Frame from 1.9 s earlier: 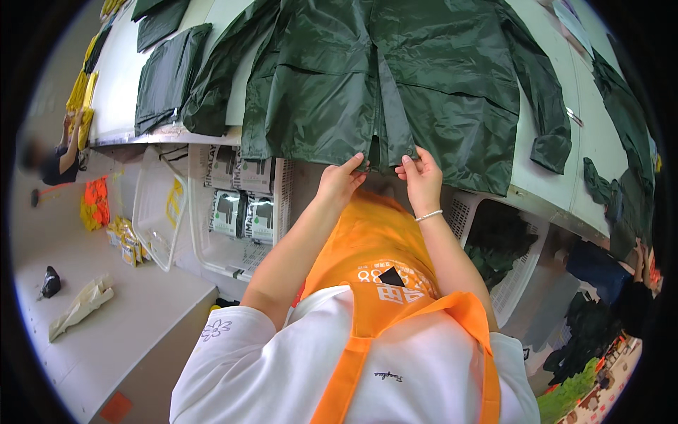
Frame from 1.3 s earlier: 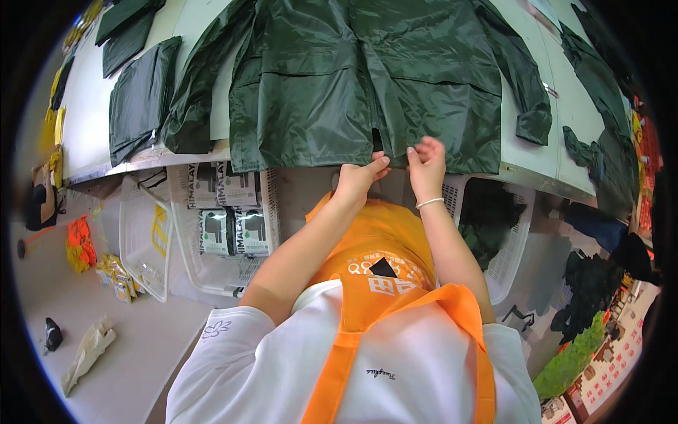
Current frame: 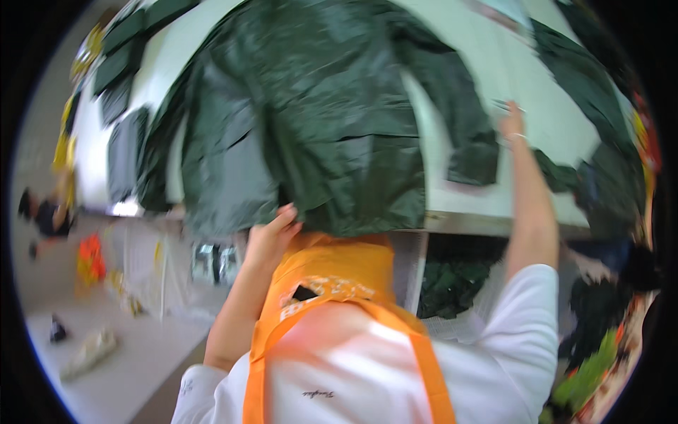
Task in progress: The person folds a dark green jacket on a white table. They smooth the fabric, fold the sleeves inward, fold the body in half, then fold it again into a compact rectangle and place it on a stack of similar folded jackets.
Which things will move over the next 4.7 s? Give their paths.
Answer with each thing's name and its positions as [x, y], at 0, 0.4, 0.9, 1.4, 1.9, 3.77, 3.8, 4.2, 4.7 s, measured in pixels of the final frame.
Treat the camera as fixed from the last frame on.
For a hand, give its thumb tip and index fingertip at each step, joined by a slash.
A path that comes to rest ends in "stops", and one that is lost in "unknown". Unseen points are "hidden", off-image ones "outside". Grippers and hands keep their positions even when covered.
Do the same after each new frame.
dark green jacket: [307, 117] [293, 131] [293, 123] [280, 125] [278, 125] [284, 123] [283, 121] [297, 117] [281, 126]
small thread snips: [502, 106] [523, 101] [328, 199] [299, 205] [297, 203] [387, 241] [392, 231] [522, 137] [520, 142]
left hand: [292, 209]/[290, 203] [303, 198]/[303, 192] [315, 189]/[318, 181] [314, 190]/[317, 181] [316, 188]/[319, 181] [303, 193]/[302, 191] [303, 195]/[301, 193] [268, 221]/[277, 218] [283, 204]/[290, 211]
right hand: [509, 114]/[508, 100] [520, 106]/[523, 101] [345, 203]/[352, 193] [332, 202]/[342, 195] [334, 202]/[343, 196] [376, 233]/[380, 225] [390, 231]/[394, 215] [521, 142]/[526, 142] [322, 199]/[326, 196]

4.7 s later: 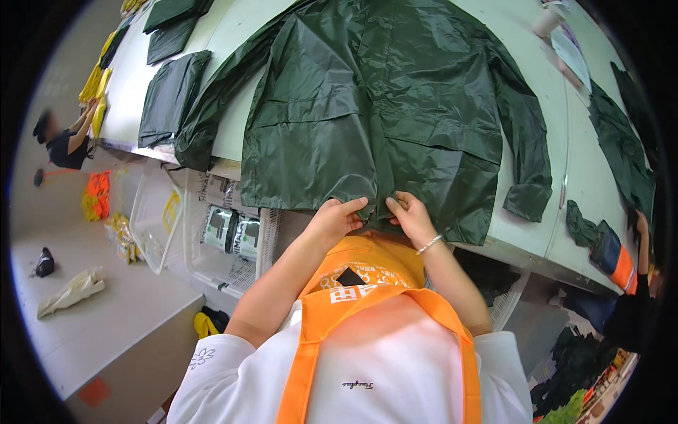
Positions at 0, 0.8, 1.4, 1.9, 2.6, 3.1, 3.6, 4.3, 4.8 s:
dark green jacket: [371, 117] [365, 111] [371, 93] [330, 96] [212, 303] [222, 271] [283, 270] [386, 119] [383, 100]
left hand: [359, 196]/[361, 204] [355, 201]/[353, 214] [269, 212]/[261, 207] [404, 118]/[404, 103] [48, 236]/[44, 211] [93, 165]/[89, 145] [137, 352]/[108, 328] [260, 209]/[225, 178] [244, 103]/[245, 104]
right hand: [392, 200]/[392, 197] [359, 217]/[356, 204] [496, 103]/[513, 96] [407, 168]/[398, 139] [376, 252]/[361, 227] [368, 317]/[370, 297] [386, 331]/[393, 315] outside [433, 112]/[442, 88]

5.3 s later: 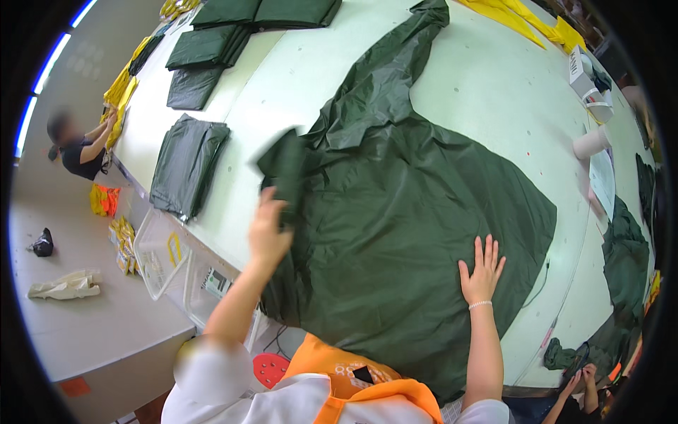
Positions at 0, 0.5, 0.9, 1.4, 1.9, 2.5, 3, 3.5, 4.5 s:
dark green jacket: [397, 244] [399, 233] [404, 227] [403, 220] [372, 253] [416, 255] [385, 245] [368, 238] [378, 235]
small thread snips: [549, 334] hidden hidden hidden hidden [556, 320] [512, 271] [386, 167] [559, 297]
left hand: [279, 224]/[278, 203] [335, 106]/[307, 100] [315, 74]/[307, 80] [388, 109]/[400, 88] [360, 184]/[363, 163] [370, 170]/[370, 167] [372, 165]/[372, 163] [379, 163]/[377, 161] [294, 238]/[282, 246]
right hand: [463, 263]/[480, 239] [558, 211]/[554, 221] [565, 210]/[561, 220] [531, 193]/[542, 172] [504, 275]/[504, 256] [554, 316]/[563, 319] [542, 265]/[551, 258] [388, 175]/[396, 170] [559, 292]/[566, 294]

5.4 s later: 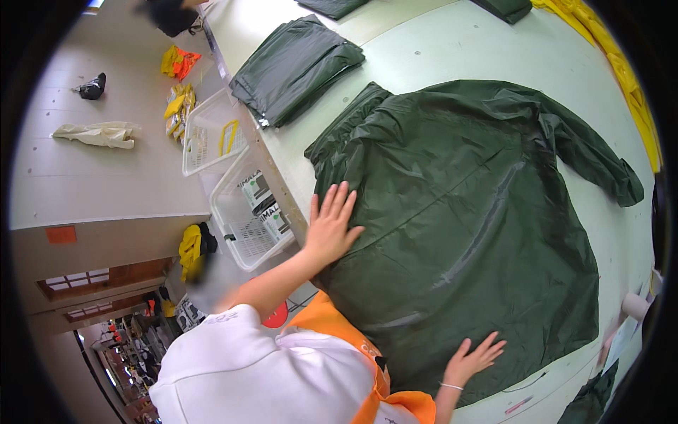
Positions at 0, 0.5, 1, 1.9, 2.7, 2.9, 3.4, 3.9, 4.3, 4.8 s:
dark green jacket: [456, 233] [489, 225] [489, 252] [494, 261] [476, 271] [476, 273] [464, 292] [487, 252] [490, 258] [485, 259]
left hand: [365, 226]/[359, 190] [390, 171]/[395, 139] [340, 253]/[334, 240] [305, 246]/[312, 244] [342, 163]/[343, 169] [314, 184]/[298, 174] [274, 246]/[286, 242] [355, 174]/[366, 153] [356, 159]/[343, 155] [370, 167]/[355, 165]
right hand: [478, 340]/[504, 334] [527, 309]/[547, 303] [431, 316]/[457, 306] unknown

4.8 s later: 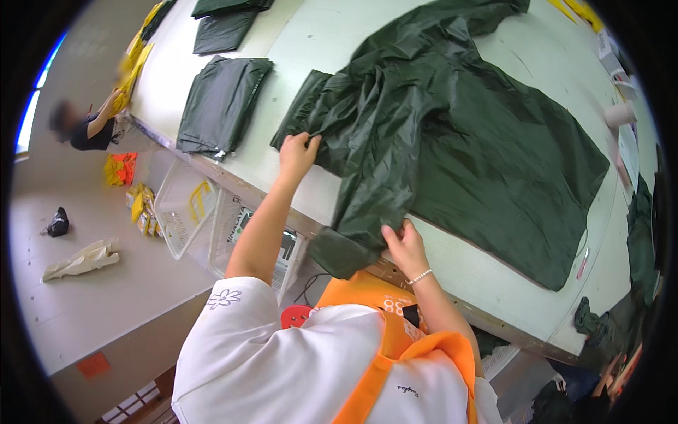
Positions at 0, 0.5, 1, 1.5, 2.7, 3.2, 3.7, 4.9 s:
dark green jacket: [456, 154] [428, 146] [441, 151] [477, 181] [437, 151] [453, 163] [436, 208] [416, 200]
left hand: [319, 140]/[307, 147] [306, 163]/[298, 166] [296, 159]/[290, 163] [373, 170]/[379, 144] [386, 49]/[344, 44] [302, 81]/[294, 76] [299, 199]/[297, 183] [346, 234]/[347, 226]
right hand: [392, 232]/[398, 229] [547, 232]/[561, 223] [550, 276]/[564, 264] [560, 273]/[556, 273] [571, 147]/[571, 118] [597, 216]/[596, 200] [518, 282]/[524, 269] [457, 41]/[460, 40]

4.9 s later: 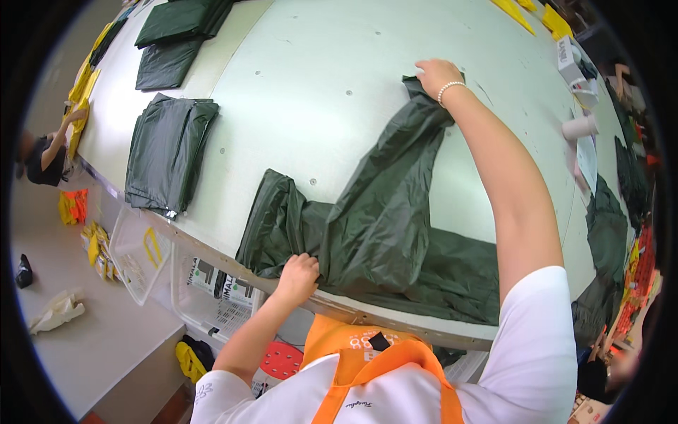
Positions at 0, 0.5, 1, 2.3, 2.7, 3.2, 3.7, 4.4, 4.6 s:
dark green jacket: [381, 249] [382, 254] [435, 285] [465, 276] [441, 272] [449, 276] [447, 275] [399, 252] [408, 257]
left hand: [313, 282]/[313, 275] [309, 266]/[311, 261] [297, 180]/[306, 168] [380, 260]/[383, 212] [380, 216]/[352, 185] [342, 190]/[318, 167] [484, 309]/[504, 287] [433, 230]/[438, 243] [426, 218]/[438, 231]
right hand: [423, 78]/[426, 74] [640, 303]/[639, 290] unknown

